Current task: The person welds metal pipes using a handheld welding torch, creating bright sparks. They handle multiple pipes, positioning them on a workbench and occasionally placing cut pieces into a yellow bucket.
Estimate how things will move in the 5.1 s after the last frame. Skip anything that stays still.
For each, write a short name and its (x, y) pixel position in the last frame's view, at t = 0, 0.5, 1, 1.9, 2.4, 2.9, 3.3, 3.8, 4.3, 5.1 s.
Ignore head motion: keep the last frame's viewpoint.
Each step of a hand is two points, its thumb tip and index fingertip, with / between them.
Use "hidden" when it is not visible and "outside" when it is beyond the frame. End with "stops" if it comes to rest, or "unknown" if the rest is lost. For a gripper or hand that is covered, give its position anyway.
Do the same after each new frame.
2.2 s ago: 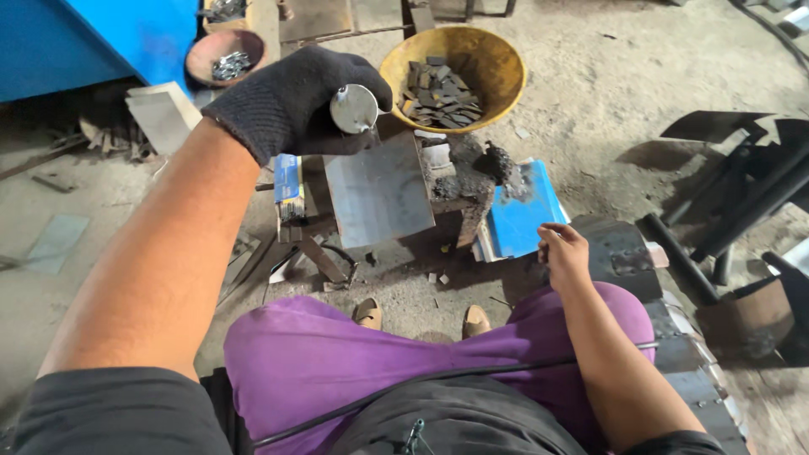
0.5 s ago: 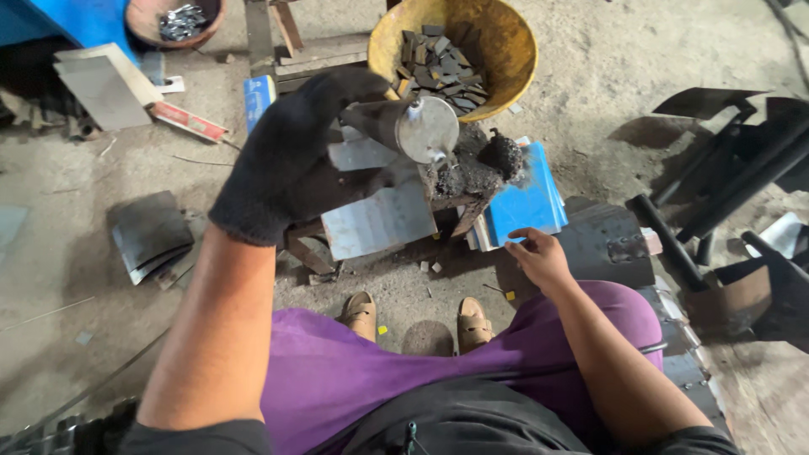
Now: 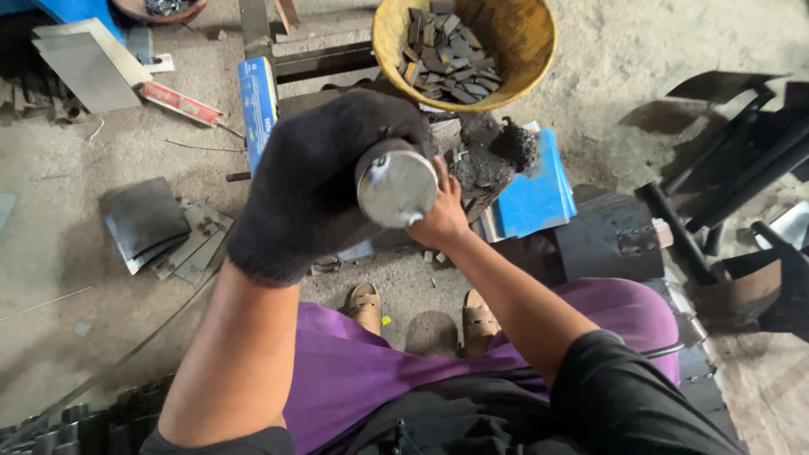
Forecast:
capped steel pipe with base plate: (386, 174) (361, 175) (413, 137) (378, 132) (378, 132) (378, 132) (378, 132) (378, 132) (378, 132) (333, 164)
welding electrode holder: hidden hidden hidden hidden hidden (631, 275) (643, 223) (663, 131) (467, 153) (466, 170)
small flat metal piece: hidden hidden hidden hidden (424, 223) (387, 232) (385, 228) (346, 204) (320, 168) hidden
left hand: (428, 190)/(424, 125) (407, 203)/(398, 129) (390, 190)/(355, 114) (332, 198)/(321, 187) (425, 237)/(430, 232) (393, 244)/(394, 241) (387, 241)/(388, 238) (354, 216)/(349, 218) (325, 177)/(322, 176) (323, 152)/(313, 150)
right hand: (404, 223)/(402, 177) (402, 230)/(411, 163) (446, 156)/(447, 132) (489, 97)/(489, 101) (447, 228)/(440, 216) (610, 276)/(635, 267) (604, 304)/(582, 307) (700, 147)/(647, 137) (450, 186)/(481, 148) (467, 185)/(465, 162)

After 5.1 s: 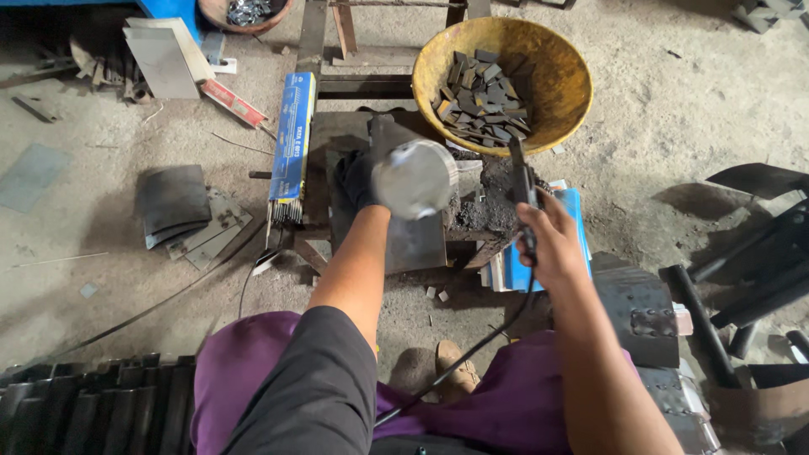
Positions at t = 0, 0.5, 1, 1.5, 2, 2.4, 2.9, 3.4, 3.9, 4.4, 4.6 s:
capped steel pipe with base plate: (402, 164) (355, 173) (313, 162) (315, 164) (314, 156) (306, 157) (306, 165) stops
welding electrode holder: (523, 196) (474, 205) (440, 196) (426, 184) (427, 182) (434, 181) (431, 177) (438, 183) (425, 190) stops
right hand: (522, 210)/(523, 189) (486, 197)/(474, 207) (447, 182)/(441, 182) (414, 187)/(432, 174) (413, 188)/(433, 175) (420, 189)/(436, 175) (423, 189)/(437, 176) (432, 189)/(440, 178) (423, 195)/(426, 189) stops

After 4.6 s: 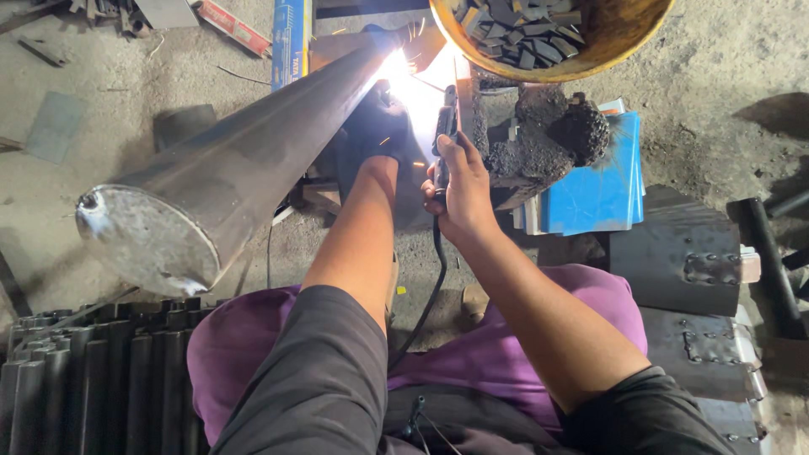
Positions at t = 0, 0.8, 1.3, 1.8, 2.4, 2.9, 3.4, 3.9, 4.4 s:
capped steel pipe with base plate: (253, 152) (251, 142) (386, 114) (457, 72) (373, 111) (221, 124) (226, 134) (221, 137) (217, 139)
welding electrode holder: (446, 131) (468, 127) (493, 130) (531, 164) (482, 149) (450, 139) (431, 135) stops
left hand: (395, 88)/(383, 86) (395, 90)/(388, 95) (403, 98)/(383, 80) (431, 125)/(398, 79) (403, 113)/(371, 54) (317, 102)/(277, 78) (325, 112)/(306, 87) (321, 111)/(293, 84) (318, 112)/(293, 86)
right hand: (445, 140)/(451, 129) (469, 132)/(468, 131) (497, 134)/(498, 119) (538, 150)/(539, 140) (467, 170)/(497, 133) (421, 186)/(464, 136) (405, 180)/(440, 132) (406, 182)/(443, 131) (410, 179)/(448, 134)

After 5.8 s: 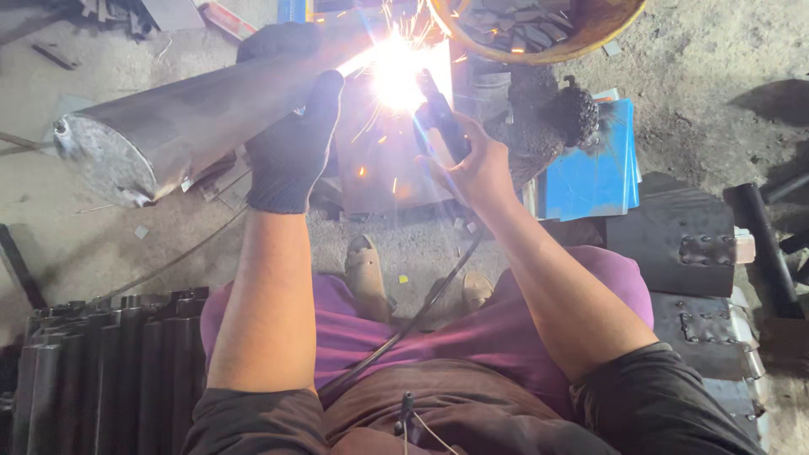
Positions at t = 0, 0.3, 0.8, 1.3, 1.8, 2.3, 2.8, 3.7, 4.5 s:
capped steel pipe with base plate: (227, 111) (226, 110) (224, 109) (223, 114) (218, 116) (222, 109) (222, 107) (244, 108) (247, 110)
welding electrode holder: (442, 119) (442, 118) (442, 120) (441, 124) (444, 136) (438, 122) (438, 124) (450, 124) (455, 126)
left hand: (333, 79)/(318, 62) (333, 80)/(319, 57) (335, 80)/(318, 61) (334, 83)/(312, 54) (332, 80)/(302, 53) (338, 79)/(313, 59) (337, 80)/(311, 60) (355, 82)/(324, 58) (361, 82)/(334, 61)
right hand: (420, 162)/(451, 115) (420, 163)/(453, 115) (420, 165)/(453, 115) (418, 166)/(454, 120) (415, 171)/(449, 118) (419, 169)/(447, 119) (419, 167)/(449, 117) (463, 106)/(448, 124) (469, 106)/(450, 118)

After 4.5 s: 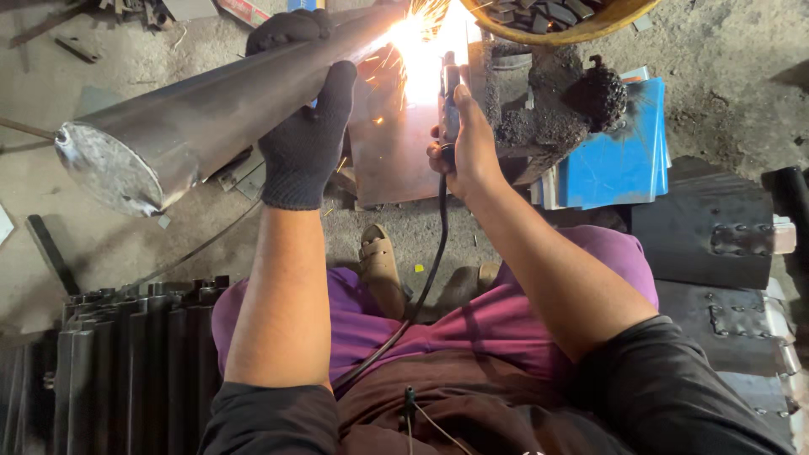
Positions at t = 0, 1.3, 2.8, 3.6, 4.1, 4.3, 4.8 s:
capped steel pipe with base plate: (240, 101) (459, 165) outside stops
welding electrode holder: (449, 109) outside (733, 391) stops
curved steel plate with welded tab: (705, 235) (705, 235) (705, 235) (757, 311) (711, 291) (714, 292) (724, 288)
left hand: (348, 66)/(319, 45) (503, 10)/outside (407, 219)/(407, 204) (350, 269)/(348, 249) (367, 281)/(363, 260) (371, 280)/(367, 258) (395, 273)/(393, 251)
right hand: (465, 88)/(447, 102) (622, 395)/(593, 395) (607, 379)/(600, 377) (667, 303)/(702, 311) (703, 286)/(701, 292) (714, 292)/(707, 293) (718, 280)/(718, 283)

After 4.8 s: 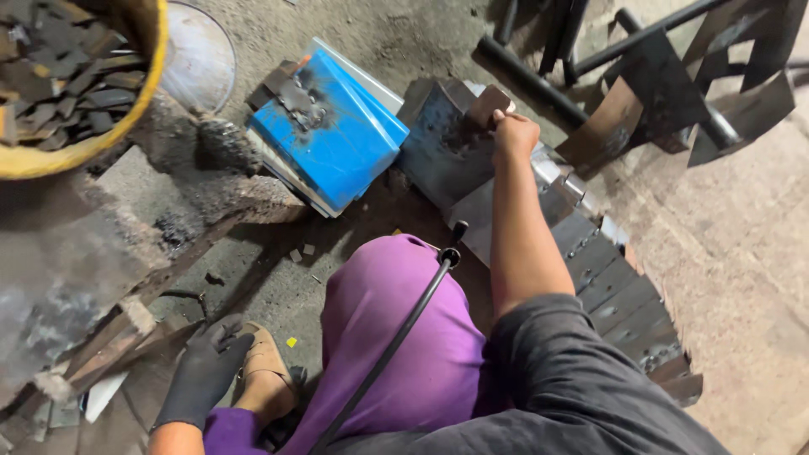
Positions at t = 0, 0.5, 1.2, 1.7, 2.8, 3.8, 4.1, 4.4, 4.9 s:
curved steel plate with welded tab: (458, 133) (315, 159) (58, 178) (123, 270) (66, 235) outside stops
left hand: (249, 337)/(238, 318) (273, 278)/(179, 238) (44, 231)/(16, 213) (107, 314)/(96, 308) (93, 273)/(95, 253) outside outside outside outside
right hand: (497, 106)/(501, 107) (360, 128)/(364, 100) (337, 152)/(329, 138) (369, 138)/(363, 128) (349, 138)/(346, 129) (274, 114)/(272, 105) (145, 267)/(133, 260) (104, 454)/(90, 449) outside

